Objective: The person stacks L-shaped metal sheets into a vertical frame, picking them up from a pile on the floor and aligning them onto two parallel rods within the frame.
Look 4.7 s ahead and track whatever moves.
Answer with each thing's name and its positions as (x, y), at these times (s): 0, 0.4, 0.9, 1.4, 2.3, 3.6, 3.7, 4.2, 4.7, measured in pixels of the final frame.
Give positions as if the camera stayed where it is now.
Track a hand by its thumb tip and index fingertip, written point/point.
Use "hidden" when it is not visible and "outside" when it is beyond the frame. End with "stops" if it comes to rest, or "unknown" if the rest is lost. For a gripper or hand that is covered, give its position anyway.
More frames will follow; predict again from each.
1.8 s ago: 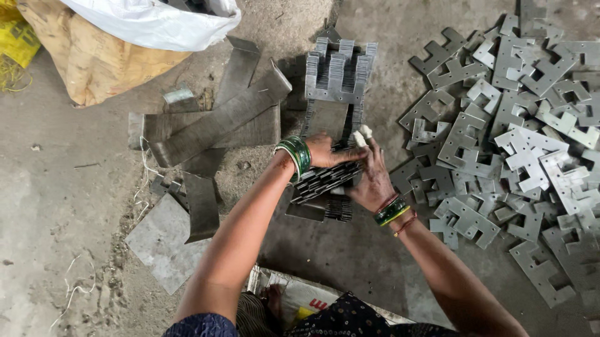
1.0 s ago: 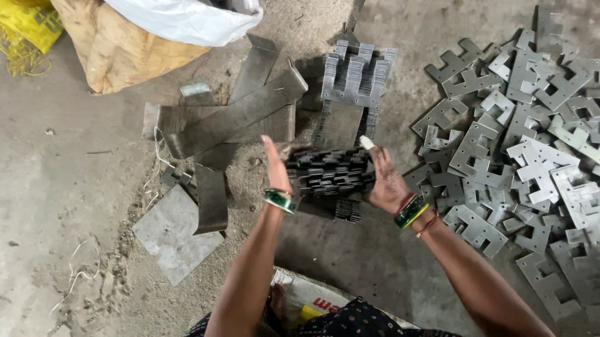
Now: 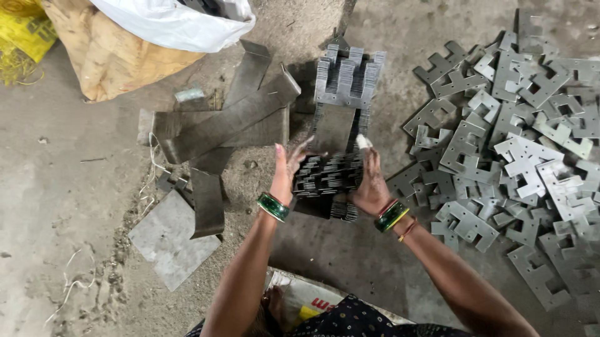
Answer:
bundle of E-shaped metal sheets: (327, 175) (321, 175) (324, 176) (323, 178) (320, 181) (326, 191) stops
left hand: (276, 143)/(307, 138) (276, 139)/(306, 134) (270, 136)/(302, 134) (272, 136)/(307, 132) (284, 136)/(314, 132) (321, 147)/(321, 139) (313, 146)/(315, 141) (292, 143)/(307, 141) (324, 177)/(320, 171)
right hand: (338, 195)/(359, 156) (349, 203)/(359, 161) (342, 206)/(354, 155) (340, 204)/(340, 173) (340, 207)/(351, 159) (338, 208)/(354, 173) (337, 204)/(365, 164) (339, 207)/(361, 158) (345, 211)/(352, 173)

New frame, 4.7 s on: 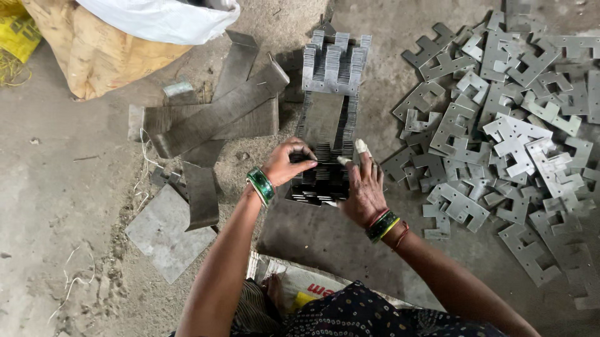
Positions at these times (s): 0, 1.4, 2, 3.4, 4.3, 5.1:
bundle of E-shaped metal sheets: (319, 178) (325, 175) (314, 177) (304, 163) (307, 167) (302, 146)
left hand: (315, 165)/(311, 159) (319, 194)/(313, 150) (321, 196)/(315, 159) (324, 198)/(314, 172) (307, 187)/(312, 162) (293, 137)/(297, 133)
right hand: (337, 198)/(342, 159) (353, 188)/(346, 156) (338, 164)/(334, 132) (329, 168)/(334, 139) (351, 194)/(354, 165) (335, 168)/(351, 135)

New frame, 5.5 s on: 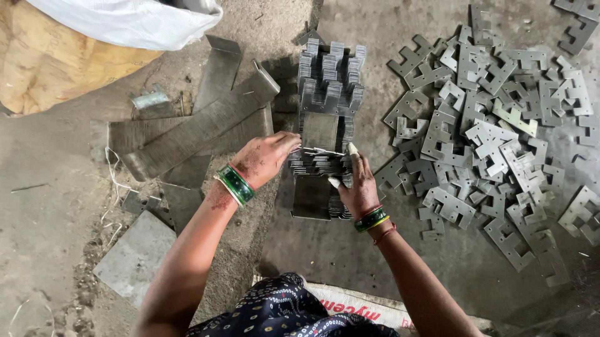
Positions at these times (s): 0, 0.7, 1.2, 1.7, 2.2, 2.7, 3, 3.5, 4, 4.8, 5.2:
bundle of E-shaped metal sheets: (320, 163) (325, 166) (328, 163) (327, 161) (328, 128) (328, 128) (328, 128) (328, 128) (328, 128) (326, 116) (323, 103)
single E-shaped metal sheet: (322, 151) (317, 150) (317, 146) (317, 114) (316, 133) (332, 166) (333, 174) (346, 176) (331, 179) (325, 134) hidden
left hand: (290, 149)/(295, 141) (289, 143)/(290, 139) (286, 140)/(291, 135) (272, 108)/(275, 107) (271, 129)/(273, 129) (295, 174)/(293, 160) (286, 171)/(290, 162) (291, 170)/(292, 159) (302, 177)/(302, 167) (305, 142)/(287, 100) (311, 130)/(285, 85)
right hand: (332, 179)/(352, 146) (333, 180)/(348, 152) (332, 178)/(355, 151) (330, 175)/(353, 151) (353, 135)/(360, 116) (358, 167)/(362, 161) (368, 170)/(371, 170) (383, 179)/(388, 172) (367, 179)/(367, 167) (348, 143)/(379, 124) (344, 124)/(386, 110)

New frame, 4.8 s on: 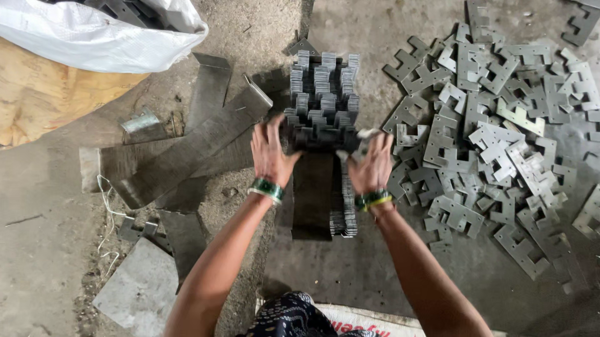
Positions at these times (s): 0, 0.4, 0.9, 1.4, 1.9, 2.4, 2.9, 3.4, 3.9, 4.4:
bundle of E-shaped metal sheets: (321, 133) (318, 121) (324, 132) (325, 113) (326, 119) (321, 110) stops
left hand: (302, 156)/(280, 115) (308, 142)/(277, 99) (306, 155)/(286, 100) (317, 144)/(283, 86) (284, 69)/(285, 58) (298, 156)/(292, 133) (330, 254)/(333, 242) (331, 249)/(335, 239) (338, 236)/(334, 237) (345, 243)/(335, 227)
right hand: (347, 154)/(377, 133) (341, 135)/(384, 119) (325, 151)/(369, 112) (325, 140)/(364, 95) (356, 82)/(368, 68) (325, 143)/(339, 94) (330, 140)/(317, 112) (328, 134)/(315, 111) (330, 134)/(315, 114) (472, 192)/(454, 172)

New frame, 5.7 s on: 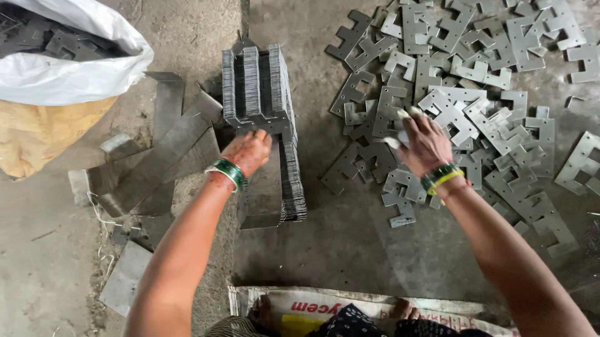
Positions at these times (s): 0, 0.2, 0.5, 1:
left hand: (264, 155)/(263, 142) (252, 129)/(251, 126) (288, 131)/(282, 127) (356, 178)/(342, 156)
right hand: (395, 140)/(408, 120) (388, 150)/(402, 120) (400, 181)/(412, 151) (396, 192)/(411, 175)

